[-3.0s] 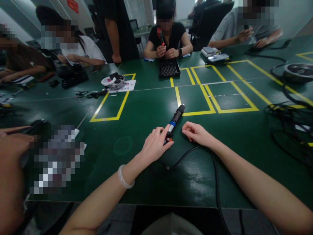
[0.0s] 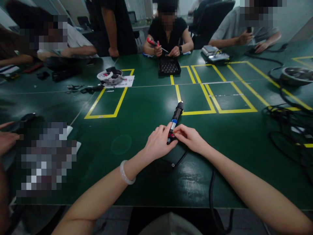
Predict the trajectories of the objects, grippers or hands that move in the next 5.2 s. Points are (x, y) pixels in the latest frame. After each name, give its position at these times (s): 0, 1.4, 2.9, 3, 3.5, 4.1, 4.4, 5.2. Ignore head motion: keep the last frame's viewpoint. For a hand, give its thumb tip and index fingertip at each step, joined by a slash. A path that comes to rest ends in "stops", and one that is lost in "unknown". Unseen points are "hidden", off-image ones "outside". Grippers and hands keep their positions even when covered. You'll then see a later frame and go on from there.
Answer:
black and blue corded electric screwdriver: (175, 120) (176, 121) (177, 120) (177, 120) (157, 115) (110, 107) (107, 106) (106, 105)
left hand: (175, 140)/(172, 124) (175, 144)/(174, 125) (178, 141)/(175, 124) (177, 141)/(175, 124) (156, 133)/(152, 119) (114, 119)/(106, 114) (110, 118)/(103, 115) (106, 117)/(102, 117)
right hand: (175, 135)/(174, 135) (177, 141)/(180, 136) (179, 138)/(182, 143) (179, 138)/(182, 143) (183, 132)/(182, 135) stops

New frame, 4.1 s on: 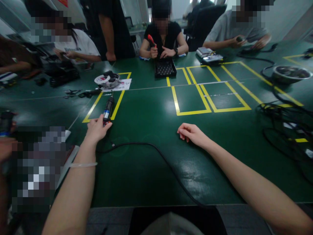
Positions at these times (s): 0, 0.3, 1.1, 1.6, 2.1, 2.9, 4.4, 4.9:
black and blue corded electric screwdriver: (108, 110) (105, 110) (104, 108) (130, 116) (163, 119) (169, 121) stops
left hand: (112, 122)/(104, 117) (108, 121)/(101, 118) (104, 119)/(100, 120) (131, 128)/(126, 121) (166, 137)/(161, 123) (174, 143)/(168, 126) stops
right hand: (179, 131)/(179, 134) (178, 131)/(178, 135) (178, 132)/(178, 135) (177, 132)/(175, 133) (175, 138)/(173, 136) (174, 137)/(176, 135) (173, 141)/(173, 139) (173, 141)/(175, 139)

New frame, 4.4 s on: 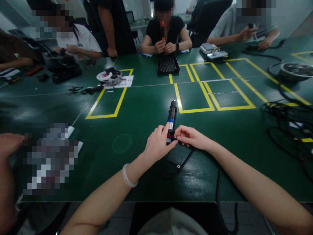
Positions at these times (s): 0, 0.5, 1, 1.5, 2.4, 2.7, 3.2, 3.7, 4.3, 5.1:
black and blue corded electric screwdriver: (172, 119) (172, 119) (172, 119) (168, 119) (100, 108) (99, 107) (121, 112) (169, 117) (180, 118) (179, 120)
left hand: (176, 140)/(170, 124) (177, 141)/(171, 123) (177, 140)/(171, 123) (168, 140)/(164, 123) (105, 119)/(96, 115) (106, 117)/(95, 116) (123, 123)/(118, 118) (170, 135)/(164, 123) (177, 138)/(173, 123) (177, 143)/(174, 125)
right hand: (176, 139)/(176, 137) (176, 139)/(178, 137) (177, 138)/(177, 136) (182, 128)/(183, 130) (181, 130)/(181, 133) (181, 130)/(181, 133) (181, 128)/(182, 132) (176, 135)/(175, 133) (177, 137)/(178, 137) (179, 133)/(182, 134)

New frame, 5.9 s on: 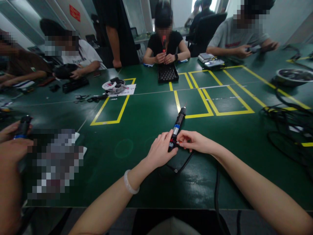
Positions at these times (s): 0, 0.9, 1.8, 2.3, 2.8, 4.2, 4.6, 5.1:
black and blue corded electric screwdriver: (178, 125) (178, 126) (172, 124) (132, 117) (109, 113) (158, 121) (177, 126) (178, 128)
left hand: (176, 148)/(174, 131) (177, 148)/(174, 131) (171, 144)/(168, 128) (132, 131)/(126, 121) (112, 123)/(106, 122) (159, 136)/(154, 128) (176, 144)/(173, 132) (182, 151)/(176, 132)
right hand: (178, 146)/(178, 143) (179, 145)/(181, 144) (184, 134)/(183, 135) (183, 135)/(182, 136) (182, 135)/(182, 138) (179, 136)/(180, 139) (176, 144)/(176, 142) (178, 140)/(183, 144)

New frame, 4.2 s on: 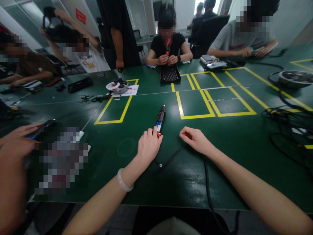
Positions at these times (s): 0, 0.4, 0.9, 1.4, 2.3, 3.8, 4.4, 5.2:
black and blue corded electric screwdriver: (160, 121) (178, 126) (180, 127) (180, 128) (180, 128) (126, 115) (118, 114) (107, 112)
left hand: (161, 136)/(156, 128) (178, 144)/(175, 132) (183, 151)/(178, 132) (183, 152)/(178, 132) (183, 151)/(177, 132) (127, 127)/(121, 119) unknown
right hand: (181, 136)/(181, 138) (177, 143)/(177, 141) (179, 139)/(185, 143) (181, 143)/(186, 142) (185, 149)/(185, 146) (181, 139)/(182, 142) stops

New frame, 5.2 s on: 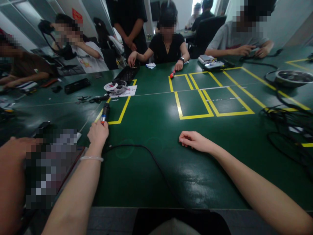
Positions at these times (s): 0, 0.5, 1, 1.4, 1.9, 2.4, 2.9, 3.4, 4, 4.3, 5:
black and blue corded electric screwdriver: (105, 114) (137, 120) (172, 124) (174, 126) (173, 126) (173, 126) (174, 126) (173, 126) (132, 117) (116, 114) (110, 113)
left hand: (107, 122)/(102, 124) (139, 133)/(135, 130) (172, 142)/(168, 130) (175, 146)/(170, 130) (175, 148)/(170, 131) (175, 148)/(170, 131) (178, 149)/(171, 131) (175, 146)/(170, 130) (130, 131)/(126, 121) (117, 126)/(111, 122) (113, 123)/(105, 120)
right hand: (180, 140)/(181, 143) (181, 136)/(182, 140) (175, 142)/(172, 137) (174, 142)/(176, 142) (175, 141)/(178, 141) (177, 146)/(177, 145) (177, 145)/(177, 147) (180, 138)/(178, 137) (183, 133)/(182, 132) stops

